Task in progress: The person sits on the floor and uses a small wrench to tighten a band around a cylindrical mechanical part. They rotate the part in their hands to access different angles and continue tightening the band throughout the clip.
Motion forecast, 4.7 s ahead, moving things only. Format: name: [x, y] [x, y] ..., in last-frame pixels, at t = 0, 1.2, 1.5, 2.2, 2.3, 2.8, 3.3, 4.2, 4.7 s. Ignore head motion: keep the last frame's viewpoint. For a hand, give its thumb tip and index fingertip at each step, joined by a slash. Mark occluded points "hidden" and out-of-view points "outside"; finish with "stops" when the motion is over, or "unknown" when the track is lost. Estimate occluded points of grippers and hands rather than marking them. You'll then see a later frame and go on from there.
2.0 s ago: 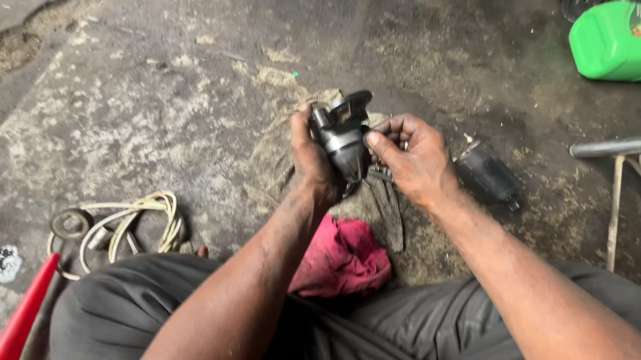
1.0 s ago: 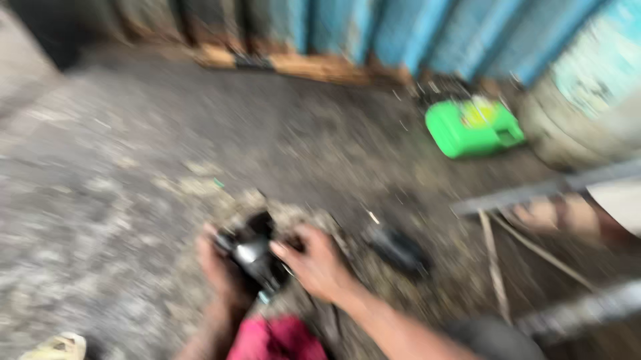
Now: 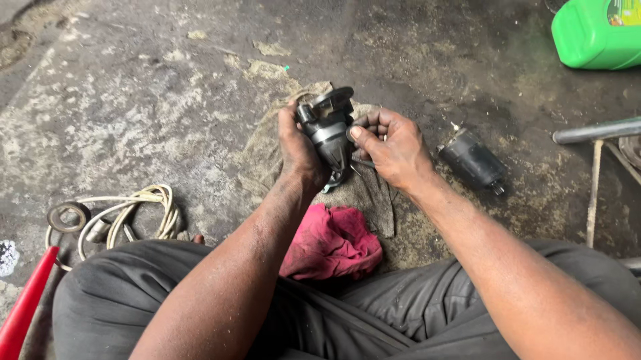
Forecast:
left hand: [290, 101]/[332, 101] [299, 106]/[339, 114] [294, 102]/[337, 109] [297, 103]/[340, 112] [294, 94]/[341, 105] [301, 102]/[345, 121] [297, 100]/[343, 113] [293, 91]/[344, 102] [292, 96]/[347, 102]
right hand: [356, 133]/[356, 130] [348, 142]/[351, 140] [349, 131]/[353, 131] [344, 142]/[347, 141] [347, 134]/[352, 132] [339, 155]/[343, 153] [345, 140]/[350, 138] [348, 135]/[355, 132] [347, 137]/[354, 134]

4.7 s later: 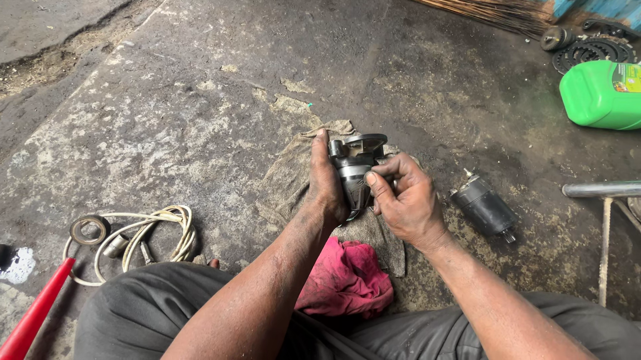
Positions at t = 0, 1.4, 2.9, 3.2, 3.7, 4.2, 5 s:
right hand: [371, 178]/[377, 175] [372, 176]/[379, 175] [379, 174]/[386, 173] [374, 181]/[381, 180] [376, 174]/[384, 175] [375, 177]/[380, 176] [368, 186]/[376, 189]

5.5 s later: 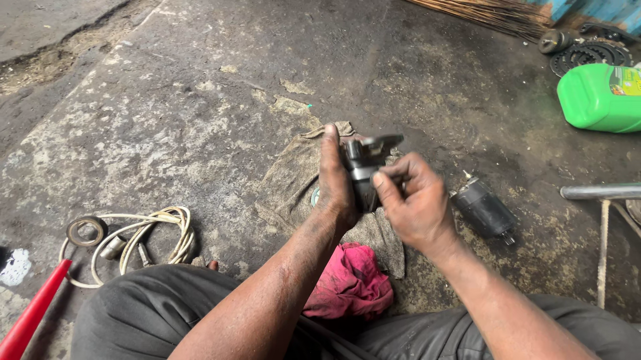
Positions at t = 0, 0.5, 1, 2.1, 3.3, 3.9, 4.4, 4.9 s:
small dark piece of sandpaper: hidden hidden hidden [371, 181] [387, 167] [381, 176] [376, 182] [377, 182]

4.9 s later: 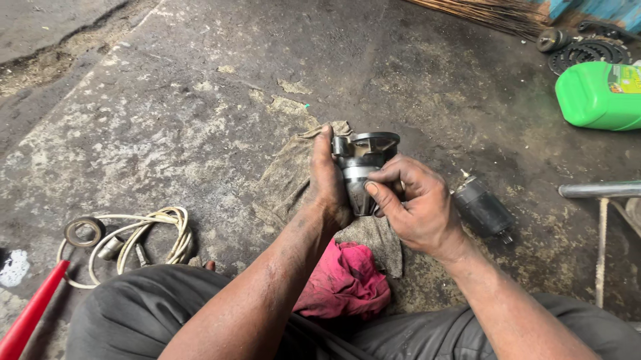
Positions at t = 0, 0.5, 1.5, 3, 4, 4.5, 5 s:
small dark piece of sandpaper: [370, 183] [371, 182] hidden hidden hidden [362, 197] [373, 181]
right hand: [373, 182]/[377, 178] [377, 181]/[378, 177] [379, 179]/[381, 174] [375, 182]/[379, 178] [369, 190]/[374, 189] [370, 195]/[374, 195] [375, 180]/[380, 178]

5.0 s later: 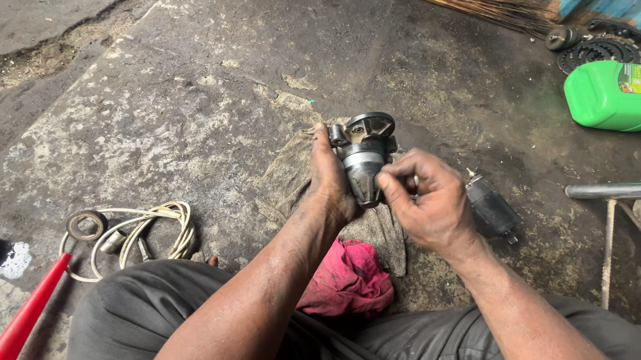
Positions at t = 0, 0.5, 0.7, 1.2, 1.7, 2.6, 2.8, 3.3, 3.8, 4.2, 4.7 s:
left hand: [315, 127]/[370, 137] [320, 128]/[367, 139] [312, 128]/[369, 135] [319, 118]/[376, 133] [329, 121]/[373, 139] [330, 127]/[378, 144] [332, 128]/[380, 145] [332, 130]/[381, 148] [327, 128]/[375, 147] [327, 125]/[380, 144] [320, 123]/[374, 140]

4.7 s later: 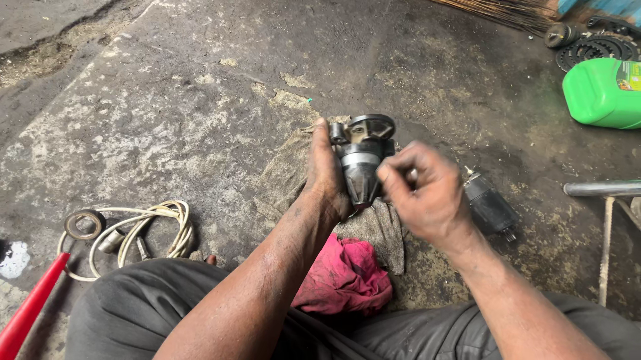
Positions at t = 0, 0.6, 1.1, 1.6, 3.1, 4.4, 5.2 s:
black metal motor housing with silver band: [361, 159] [351, 147] [374, 160] [365, 156] [366, 158] [370, 163] [367, 164]
small dark piece of sandpaper: hidden hidden [391, 165] [387, 162] [384, 169] [377, 172] [374, 170]
left hand: [318, 122]/[371, 139] [298, 106]/[362, 115] [335, 113]/[404, 127] [319, 113]/[391, 121] [323, 110]/[392, 125] [335, 113]/[370, 134] [331, 120]/[362, 140]
right hand: [384, 175]/[390, 174] [370, 286]/[364, 276] [396, 165]/[395, 156] [390, 163]/[391, 159] [388, 168]/[392, 165] [381, 172]/[385, 170] [378, 173]/[380, 169]

